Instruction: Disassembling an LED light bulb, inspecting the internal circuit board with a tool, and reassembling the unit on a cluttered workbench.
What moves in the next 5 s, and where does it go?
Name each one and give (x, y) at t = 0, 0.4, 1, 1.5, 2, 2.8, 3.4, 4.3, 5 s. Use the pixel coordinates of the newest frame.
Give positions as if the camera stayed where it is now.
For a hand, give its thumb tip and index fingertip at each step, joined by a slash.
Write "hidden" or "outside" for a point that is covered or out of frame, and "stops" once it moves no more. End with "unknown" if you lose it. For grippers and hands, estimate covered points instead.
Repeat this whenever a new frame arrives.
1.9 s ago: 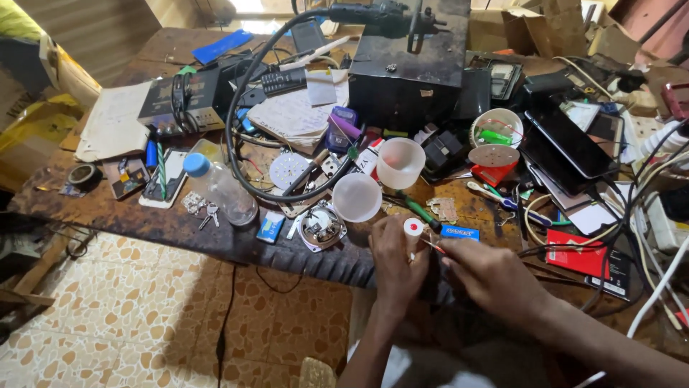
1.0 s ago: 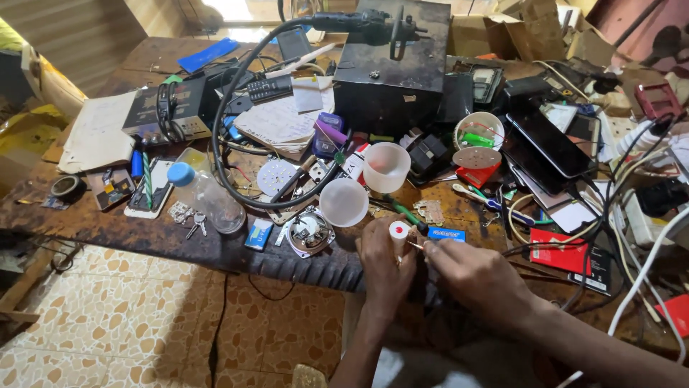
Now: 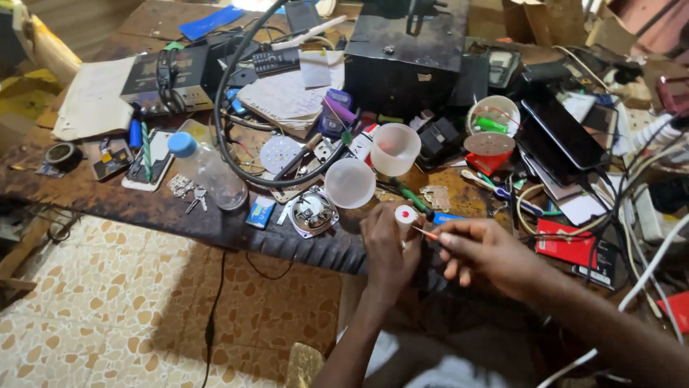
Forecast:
white LED bulb housing: (406, 223) (404, 222) (404, 222) (403, 220) (403, 223) (402, 222) (401, 223) (442, 237) (437, 237)
red and black screwdriver: (435, 237) (425, 232) (443, 242) (436, 237) (438, 242) (436, 239) (456, 243) (475, 259) (490, 267)
left hand: (425, 220)/(410, 210) (421, 218)/(406, 211) (420, 220)/(407, 209) (412, 226)/(406, 204) (413, 226)/(406, 203) (411, 226)/(407, 203) (416, 218)/(405, 205) (433, 230)/(443, 206) (431, 230)/(428, 218)
right hand: (442, 240)/(434, 241) (437, 253)/(430, 233) (434, 253)/(426, 231) (436, 247)/(422, 234) (436, 254)/(428, 230) (435, 236)/(420, 236) (452, 248)/(436, 231) (466, 263)/(453, 243) (472, 267)/(458, 250)

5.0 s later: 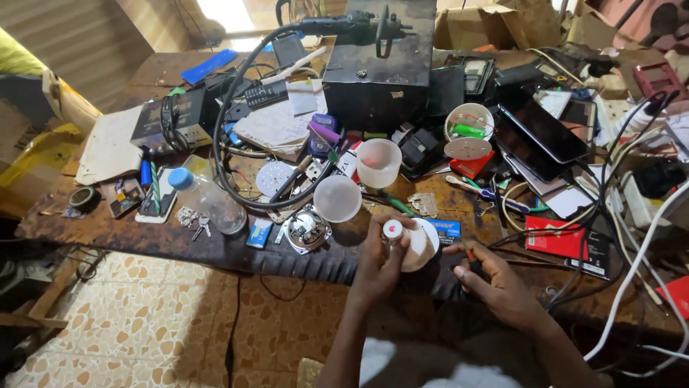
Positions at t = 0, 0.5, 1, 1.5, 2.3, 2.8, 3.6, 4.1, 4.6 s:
white LED bulb housing: (412, 241) (391, 245) (388, 250) (390, 249) (396, 256) stops
red and black screwdriver: (474, 267) (473, 269) (473, 267) (442, 265) (432, 264) (428, 263) stops
translucent bulb diffuser cup: (378, 164) (378, 164) (378, 164) (378, 164) (378, 164) (378, 164) (325, 128) (382, 170) (389, 170)
translucent bulb diffuser cup: (337, 198) (337, 198) (337, 198) (337, 198) (337, 198) (337, 198) (337, 198) (313, 188) (278, 172)
left hand: (404, 235)/(404, 224) (361, 229)/(371, 212) (359, 230)/(372, 214) (365, 230)/(375, 212) (363, 238)/(370, 217) (380, 198)/(375, 175) (339, 148)/(313, 123) (388, 196)/(372, 149) (301, 177)/(251, 131)
right hand: (456, 269)/(443, 253) (455, 268)/(444, 261) (456, 269)/(444, 261) (410, 281)/(422, 234) (398, 290)/(407, 236) (399, 288)/(405, 241) stops

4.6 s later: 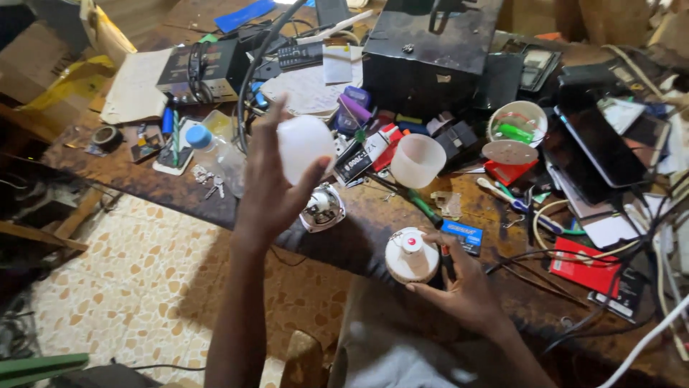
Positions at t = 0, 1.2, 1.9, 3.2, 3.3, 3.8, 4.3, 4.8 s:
white LED bulb housing: (411, 255) (478, 229) (465, 265) (471, 279) (470, 277) (433, 235) (457, 195) (470, 193)
round LED circuit board: hidden (446, 260) (432, 302) (469, 285) (470, 283) (436, 237) (458, 196) (471, 193)
red and black screwdriver: (446, 264) hidden hidden hidden hidden (478, 249) (496, 174) (490, 175)
translucent bulb diffuser cup: (305, 148) (376, 181) stops
left hand: (329, 158)/(283, 98) (462, 303)/(429, 235) (412, 283)/(417, 272) (441, 276)/(448, 259) (442, 272)/(444, 254) (413, 225)/(434, 201) (447, 163)/(474, 165) (467, 165)/(486, 162)
right hand: (410, 287)/(424, 242) (517, 242)/(470, 231) (502, 283)/(462, 286) (508, 283)/(459, 271) (509, 279)/(457, 272) (485, 238)/(462, 242) (470, 177)/(470, 164) (477, 173)/(482, 169)

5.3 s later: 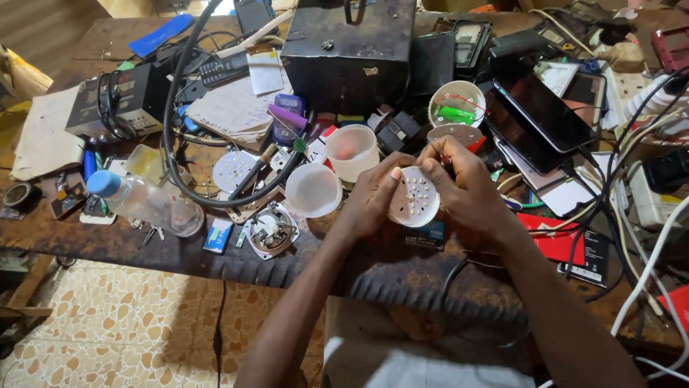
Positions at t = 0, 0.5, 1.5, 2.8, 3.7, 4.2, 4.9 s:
right hand: (426, 161)/(422, 169) (427, 157)/(424, 165) (441, 160)/(435, 159) (418, 165)/(422, 168) (424, 164)/(423, 158) (423, 172)/(424, 167) (423, 175)/(425, 172)

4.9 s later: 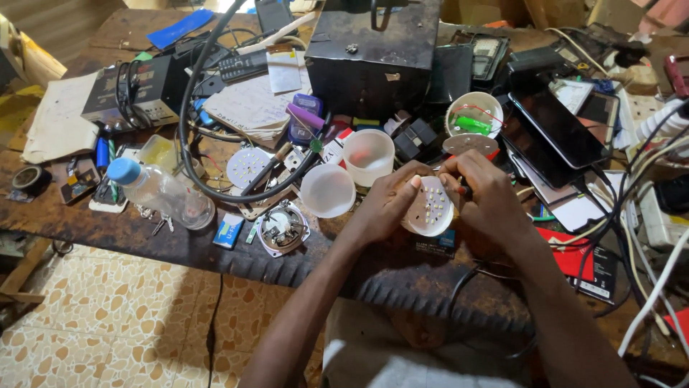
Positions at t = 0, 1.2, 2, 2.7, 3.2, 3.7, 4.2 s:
red and black screwdriver: (461, 183) (488, 194) (491, 158) (490, 157) (473, 164) (480, 157) (456, 177)
left hand: (419, 176)/(438, 170) (405, 177)/(428, 170) (402, 168)/(424, 171) (405, 170)/(425, 173) (408, 170)/(424, 174) (404, 171)/(421, 174) (409, 176)/(422, 175)
right hand: (440, 181)/(442, 178) (484, 163)/(470, 152) (460, 167)/(450, 181) (463, 167)/(455, 184) (449, 181)/(444, 194) (455, 174)/(456, 201) (437, 203)/(445, 226)

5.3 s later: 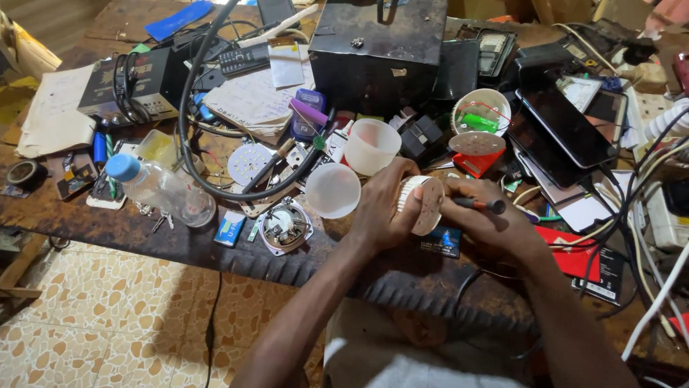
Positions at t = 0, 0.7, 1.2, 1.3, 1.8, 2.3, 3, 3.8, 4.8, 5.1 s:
red and black screwdriver: (474, 204) (505, 187) (485, 186) (482, 188) (484, 187) (485, 184) (480, 192) (479, 192) (485, 189) (485, 191)
left hand: (423, 188)/(420, 172) (409, 180)/(413, 167) (429, 181)/(418, 175) (429, 182)/(423, 173) stops
right hand: (432, 201)/(439, 211) (463, 176)/(460, 186) (445, 194)/(448, 193) (446, 194)/(446, 193) (434, 204)/(433, 206) (439, 194)/(440, 197) (437, 196)/(443, 201) (436, 206)/(440, 208) (445, 199)/(441, 199) (438, 206)/(438, 205)

